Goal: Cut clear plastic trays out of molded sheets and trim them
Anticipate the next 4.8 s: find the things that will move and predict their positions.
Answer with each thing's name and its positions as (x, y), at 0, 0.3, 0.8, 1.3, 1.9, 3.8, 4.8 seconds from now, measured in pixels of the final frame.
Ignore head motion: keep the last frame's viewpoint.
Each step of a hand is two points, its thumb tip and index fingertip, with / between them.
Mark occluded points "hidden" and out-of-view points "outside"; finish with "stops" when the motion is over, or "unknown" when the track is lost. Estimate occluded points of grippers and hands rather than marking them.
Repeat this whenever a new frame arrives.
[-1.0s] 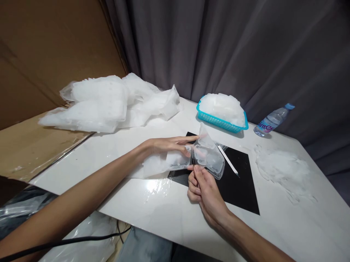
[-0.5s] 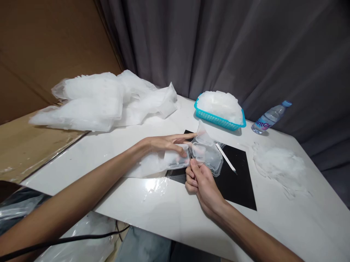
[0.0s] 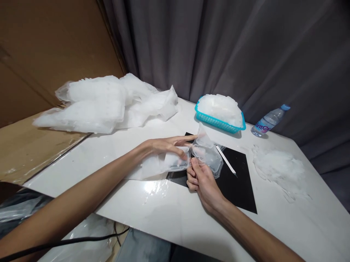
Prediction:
large translucent molded plastic sheet: (150, 165) (150, 165) (150, 165) (151, 165) (147, 164) (126, 128) (119, 125)
short clear molded tray sheet section: (208, 154) (207, 153) (207, 152) (207, 152) (192, 158) stops
red-handled thread snips: (191, 156) (190, 155) (190, 152) (191, 152) (195, 153) (195, 173) (191, 188)
left hand: (188, 161)/(205, 138) (186, 159)/(204, 136) (186, 162)/(204, 138) (186, 162)/(202, 138) (183, 160)/(202, 133) (130, 83)/(133, 81) (169, 106)/(169, 105)
right hand: (192, 157)/(194, 170) (192, 157)/(193, 168) (191, 154)/(195, 168) (191, 152)/(198, 168) (195, 154)/(190, 161) (197, 173)/(195, 175) (189, 190)/(187, 191)

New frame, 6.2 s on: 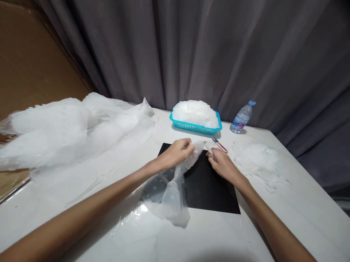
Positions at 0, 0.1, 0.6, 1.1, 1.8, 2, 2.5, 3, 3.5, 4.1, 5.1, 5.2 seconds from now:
short clear molded tray sheet section: (176, 182) (179, 170) (190, 176) (182, 178) (180, 196) (184, 192) stops
slim white craft knife: (209, 150) (208, 152) (205, 160) (198, 195) (196, 213) (219, 172) (224, 162) (221, 167) (220, 168) (223, 169) (235, 149) (231, 153)
small clear plastic tray: hidden hidden (198, 151) (190, 140) (197, 157) (199, 158) (198, 158) (198, 158) (198, 158) (198, 158) (206, 142) (202, 146)
left hand: (195, 148)/(190, 153) (189, 141)/(187, 148) (181, 153)/(178, 147) (176, 154)/(175, 148) (195, 190)/(199, 169) (201, 173)/(200, 159) (200, 173)/(200, 156) (201, 175)/(199, 156) (201, 175)/(200, 154) (201, 175)/(200, 152) (199, 165)/(196, 151) (192, 149)/(194, 160)
right hand: (209, 154)/(208, 157) (212, 147)/(207, 151) (201, 162)/(206, 162) (197, 196)/(199, 191) (194, 207)/(199, 213) (213, 160)/(208, 167) (203, 160)/(201, 159) (203, 165)/(203, 168) (200, 166)/(201, 168) (206, 167)/(204, 169) (216, 138)/(214, 143) (208, 147)/(205, 149)

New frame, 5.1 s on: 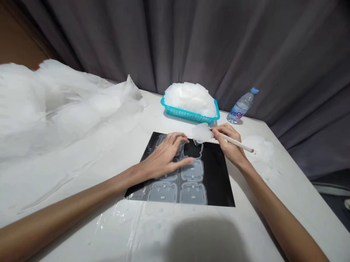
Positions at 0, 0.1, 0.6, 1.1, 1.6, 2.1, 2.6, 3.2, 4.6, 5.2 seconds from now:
slim white craft knife: (235, 142) (233, 147) (211, 164) (202, 158) (203, 153) (203, 146) (207, 155) (207, 159) (208, 157) (211, 159)
small clear plastic tray: (202, 133) (198, 137) (184, 152) (182, 157) (183, 162) (183, 154) (181, 154) (182, 154) (186, 148) (181, 155)
left hand: (194, 158)/(190, 142) (186, 141)/(188, 152) (189, 147)/(189, 151) (189, 152)/(184, 163) (190, 155)/(182, 165) (188, 152)/(185, 159) (184, 138)/(190, 153) (178, 132)/(191, 155) (162, 124)/(189, 154) (184, 147)/(186, 151)
right hand: (214, 129)/(211, 134) (206, 139)/(201, 141) (203, 144)/(195, 142) (197, 147)/(197, 152) (187, 149)/(189, 153) (201, 136)/(201, 140) (191, 147)/(191, 149) (191, 148)/(192, 151) (196, 143)/(196, 145) (195, 148)/(192, 149)

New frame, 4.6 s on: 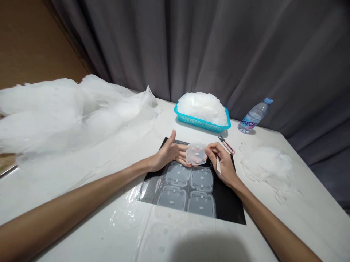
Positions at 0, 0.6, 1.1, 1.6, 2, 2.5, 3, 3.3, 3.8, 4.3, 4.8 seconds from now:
red-handled thread snips: (226, 145) (226, 145) (226, 145) (226, 145) (224, 143) (211, 149) (201, 157) stops
slim white craft knife: (218, 164) (221, 167) (214, 177) (202, 159) (202, 160) (201, 158) (196, 154) (195, 154) stops
small clear plastic tray: (196, 154) (191, 161) (188, 160) (186, 165) stops
left hand: (175, 130)/(199, 160) (194, 152)/(196, 157) (196, 158)/(195, 161) (197, 160)/(194, 161) (197, 160)/(193, 165) (197, 161)/(196, 163) (196, 160)/(194, 163) (196, 160)/(196, 162) stops
right hand: (206, 149)/(206, 152) (205, 154)/(202, 155) (200, 159)/(201, 166) (213, 148)/(211, 149) (224, 143)/(225, 144) (209, 153)/(205, 151) (207, 161)/(206, 173) (207, 162)/(199, 168) (206, 164)/(198, 153) stops

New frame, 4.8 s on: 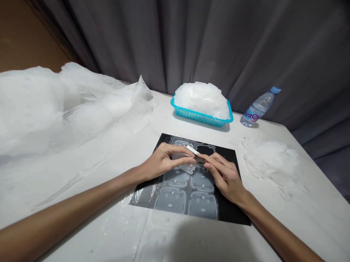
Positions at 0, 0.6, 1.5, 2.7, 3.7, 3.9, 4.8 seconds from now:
red-handled thread snips: (202, 160) (203, 160) (202, 161) (210, 159) (229, 141) stops
slim white craft knife: (193, 151) (193, 151) (194, 152) (199, 155) (207, 159) stops
left hand: (195, 162)/(196, 161) (196, 162)/(197, 163) (195, 164)/(196, 164) (196, 164)/(196, 164) (196, 163)/(199, 154) (197, 162)/(196, 157) (189, 141)/(195, 144)
right hand: (208, 166)/(197, 154) (208, 164)/(197, 154) (208, 165)/(197, 155) (212, 160)/(203, 156) (230, 140)/(227, 139) (231, 141)/(230, 134) (230, 142)/(228, 141)

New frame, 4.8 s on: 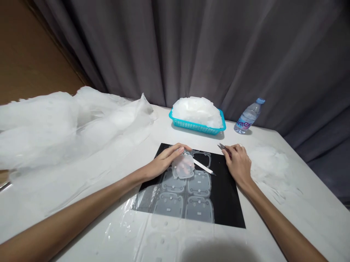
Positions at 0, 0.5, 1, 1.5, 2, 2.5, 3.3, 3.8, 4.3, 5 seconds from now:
slim white craft knife: (203, 167) (202, 166) (203, 168) (198, 166) (197, 167) (197, 163) (211, 181) (203, 174) (207, 176) (203, 181)
small clear plastic tray: (183, 167) (183, 167) (185, 166) (212, 102) hidden hidden hidden hidden hidden hidden
left hand: (185, 149)/(191, 151) (181, 143)/(195, 149) (184, 160)/(190, 142) (185, 155)/(187, 147) (186, 160)/(187, 155) (178, 181)/(183, 165) (184, 187)/(187, 168) (184, 188)/(187, 169) (184, 188)/(186, 167) (184, 187)/(185, 166)
right hand: (225, 149)/(223, 148) (207, 149)/(205, 141) (200, 147)/(197, 150) (218, 97)/(216, 102) (222, 105)/(217, 109) (202, 167)/(206, 171) (188, 178)/(187, 175) (183, 179)/(185, 179) (185, 176)/(186, 179) (186, 178)/(184, 180)

